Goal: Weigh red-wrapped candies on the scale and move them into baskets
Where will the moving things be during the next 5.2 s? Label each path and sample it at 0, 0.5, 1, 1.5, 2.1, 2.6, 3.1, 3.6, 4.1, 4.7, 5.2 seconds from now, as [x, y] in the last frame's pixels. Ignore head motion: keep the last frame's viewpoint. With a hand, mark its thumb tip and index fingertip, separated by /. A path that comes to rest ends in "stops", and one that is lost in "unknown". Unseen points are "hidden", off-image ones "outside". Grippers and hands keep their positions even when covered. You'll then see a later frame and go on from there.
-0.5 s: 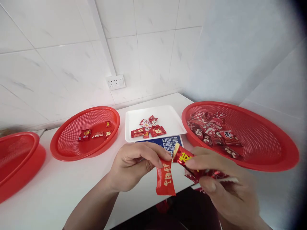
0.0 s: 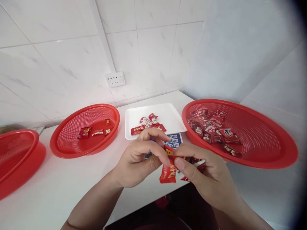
orange-red candy with gold lettering: [168, 172] [176, 160] [175, 162] [168, 158] [167, 156] [141, 128] [160, 148] [162, 151] [139, 126] [145, 127] [145, 127]
red candy with yellow characters and ends: [170, 152] [177, 147] [178, 151] [175, 148] [174, 151] [178, 146] [181, 149] [182, 151] [189, 151] [179, 158] [174, 161]
red packet with white floral pattern: [194, 166] [203, 167] [202, 174] [196, 170] [196, 172] [192, 160] [200, 170] [200, 172] [208, 177] [203, 169] [209, 174]
left hand: [166, 158]/[168, 167] [168, 171]/[174, 158] [166, 163]/[173, 160] [169, 164]/[174, 156] [170, 166]/[171, 151] [145, 127]/[146, 126] [154, 144]/[157, 133] [155, 144]/[156, 135] [145, 124]/[143, 117] [163, 158]/[173, 162] [153, 148]/[168, 157]
right hand: [173, 157]/[171, 165] [187, 154]/[181, 157] [181, 167]/[178, 162] [178, 158]/[172, 161] [180, 155]/[177, 168] [185, 146]/[177, 146] [189, 157]/[181, 154] [191, 158]/[183, 153] [198, 161]/[193, 157] [180, 164]/[179, 150] [185, 163]/[184, 158]

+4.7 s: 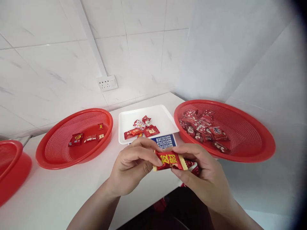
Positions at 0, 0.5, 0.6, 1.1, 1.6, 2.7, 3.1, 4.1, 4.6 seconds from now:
red candy with yellow characters and ends: [170, 160] [165, 164] [165, 163] [165, 163] [161, 165] [168, 158] [173, 169] [170, 171] [169, 163]
red packet with white floral pattern: [193, 169] [198, 174] [198, 173] [197, 174] [187, 171] [181, 167] [183, 176] [182, 178] [179, 172]
red plastic mesh basket: [75, 138] [75, 138] [75, 138] [75, 138] [75, 138] [75, 138] [75, 138] [75, 138] [50, 176]
left hand: [155, 162]/[164, 166] [144, 153]/[159, 161] [149, 158]/[159, 156] [154, 161]/[153, 149] [153, 161]/[149, 152] [138, 137]/[140, 133] [130, 140]/[130, 135] [61, 153]/[36, 150] unknown
right hand: [171, 166]/[170, 152] [176, 165]/[174, 160] [176, 165]/[176, 159] [175, 168]/[176, 159] [169, 170]/[165, 165] [172, 159]/[173, 159] [177, 168]/[176, 170] [176, 170]/[174, 170] [173, 163]/[173, 164]

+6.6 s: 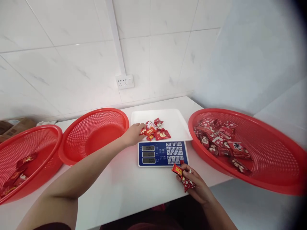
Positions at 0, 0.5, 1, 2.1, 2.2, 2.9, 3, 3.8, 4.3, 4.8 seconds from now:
orange-red candy with gold lettering: [150, 132] [150, 132] [150, 132] [148, 133] [149, 134] [85, 142] stops
red candy with yellow characters and ends: [177, 171] [169, 149] [146, 144] [149, 160] [149, 161] [152, 161] [152, 161] [152, 163] [155, 165] [153, 163]
red packet with white floral pattern: [188, 181] [180, 161] hidden [146, 168] [146, 168] [148, 170] stops
long red candy with white lettering: [143, 132] [122, 130] [114, 145] stops
white and red candy: [150, 125] [150, 125] [150, 125] hidden hidden [148, 125] [141, 121] [93, 145] stops
small dark red candy: [158, 121] [158, 121] [158, 121] hidden hidden hidden hidden [132, 110] [110, 124] [110, 124]
tiny red candy with gold label: [151, 137] [151, 137] [151, 137] [151, 137] [151, 137] [151, 137] [151, 137] [151, 137] [150, 135] [107, 133]
left hand: [144, 134]/[146, 130] [129, 131]/[129, 126] [144, 143]/[153, 142] [146, 156]/[151, 157] [146, 157]/[151, 158] [148, 158]/[153, 160] [148, 158]/[153, 160] [149, 160]/[154, 161] [152, 163]/[155, 164] [150, 161]/[154, 162]
right hand: [182, 171]/[182, 171] [172, 152]/[173, 152] [142, 150]/[139, 138] [150, 133]/[145, 134] [150, 134]/[145, 135] [144, 128]/[146, 123] [137, 124]/[140, 117] [136, 112]/[136, 105] [153, 137]/[150, 137] [154, 130]/[150, 125]

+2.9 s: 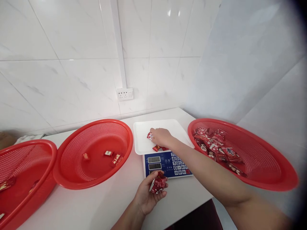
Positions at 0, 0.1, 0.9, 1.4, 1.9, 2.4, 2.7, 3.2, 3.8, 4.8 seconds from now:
red candy with yellow characters and ends: [161, 174] [160, 174] [161, 176] [164, 178] [162, 176] [162, 177] [158, 172] [161, 177] [153, 139] [153, 139]
red packet with white floral pattern: [159, 184] [159, 184] [159, 186] [162, 188] [160, 186] [160, 187] [156, 182] [160, 189] [158, 188] [161, 139]
white and red candy: [150, 135] [144, 132] [92, 161] stops
small dark red candy: hidden hidden [133, 122] [110, 137] stops
tiny red candy with gold label: [156, 148] [156, 148] [156, 148] [155, 146] [109, 147] stops
square red packet with gold character: [165, 145] [165, 145] [165, 145] [166, 146] [167, 146] [148, 130] [106, 142] stops
left hand: [157, 171]/[162, 172] [157, 171]/[161, 172] [158, 173]/[162, 174] [162, 175]/[164, 176] [160, 173]/[162, 174] [160, 174]/[163, 174] [154, 168]/[161, 172] [154, 169]/[169, 177] [152, 167]/[166, 174] [161, 173]/[169, 176]
right hand: [148, 139]/[150, 134] [142, 135]/[143, 128] [142, 123]/[141, 116] [159, 148]/[155, 148] [160, 140]/[155, 136] [154, 135]/[149, 129] [154, 159]/[147, 149] [167, 172]/[163, 174] [161, 191]/[154, 184] [199, 135]/[197, 130]

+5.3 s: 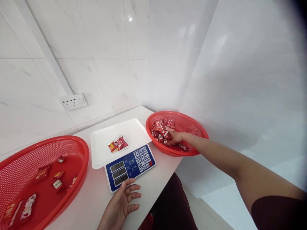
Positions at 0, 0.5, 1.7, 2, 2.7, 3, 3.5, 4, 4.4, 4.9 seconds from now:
red packet with black character: hidden hidden [136, 191] [130, 157] [117, 152] stops
dark red candy packet: hidden hidden [132, 200] [130, 195] [132, 195] [130, 192] [135, 163] [130, 148] stops
dark red candy packet: hidden hidden hidden [132, 199] [133, 198] [131, 196] [131, 198] [135, 190] [135, 193] [130, 169]
left hand: [127, 181]/[133, 180] [129, 183]/[134, 180] [127, 184]/[132, 181] [124, 183]/[130, 182] [125, 184]/[130, 182] [123, 183]/[129, 180] [125, 184]/[132, 180] [132, 194]/[131, 180] [134, 192]/[133, 187] [132, 194]/[134, 184]
right hand: [168, 145]/[166, 130] [168, 138]/[168, 136] [134, 200]/[123, 186] [130, 160]/[122, 150] [116, 164]/[113, 158] [123, 184]/[119, 176] [134, 163]/[131, 160] [129, 151]/[124, 148] [132, 179]/[127, 176] [132, 163]/[130, 167]

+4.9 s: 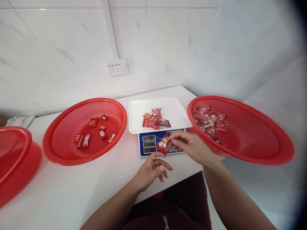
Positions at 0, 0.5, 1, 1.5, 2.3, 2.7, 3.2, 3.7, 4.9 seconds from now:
red packet with white floral pattern: [157, 113] [157, 113] [157, 113] [157, 113] [157, 113] [157, 113] [157, 113] [157, 113] [155, 107]
dark red candy packet: [165, 144] [153, 118] [153, 118] [153, 118] [153, 118] [153, 118] hidden hidden hidden
handful of red and white candy packets: hidden hidden hidden [210, 124] [180, 164] [169, 166] stops
left hand: [166, 166]/[165, 158] [167, 167]/[169, 163] [177, 182]/[176, 173] [179, 186]/[177, 175] [165, 164]/[169, 153] [163, 159]/[163, 150] [153, 119]/[156, 117] [160, 114]/[155, 111] [159, 112]/[158, 100]
right hand: [171, 139]/[167, 142] [166, 124]/[162, 116] unknown

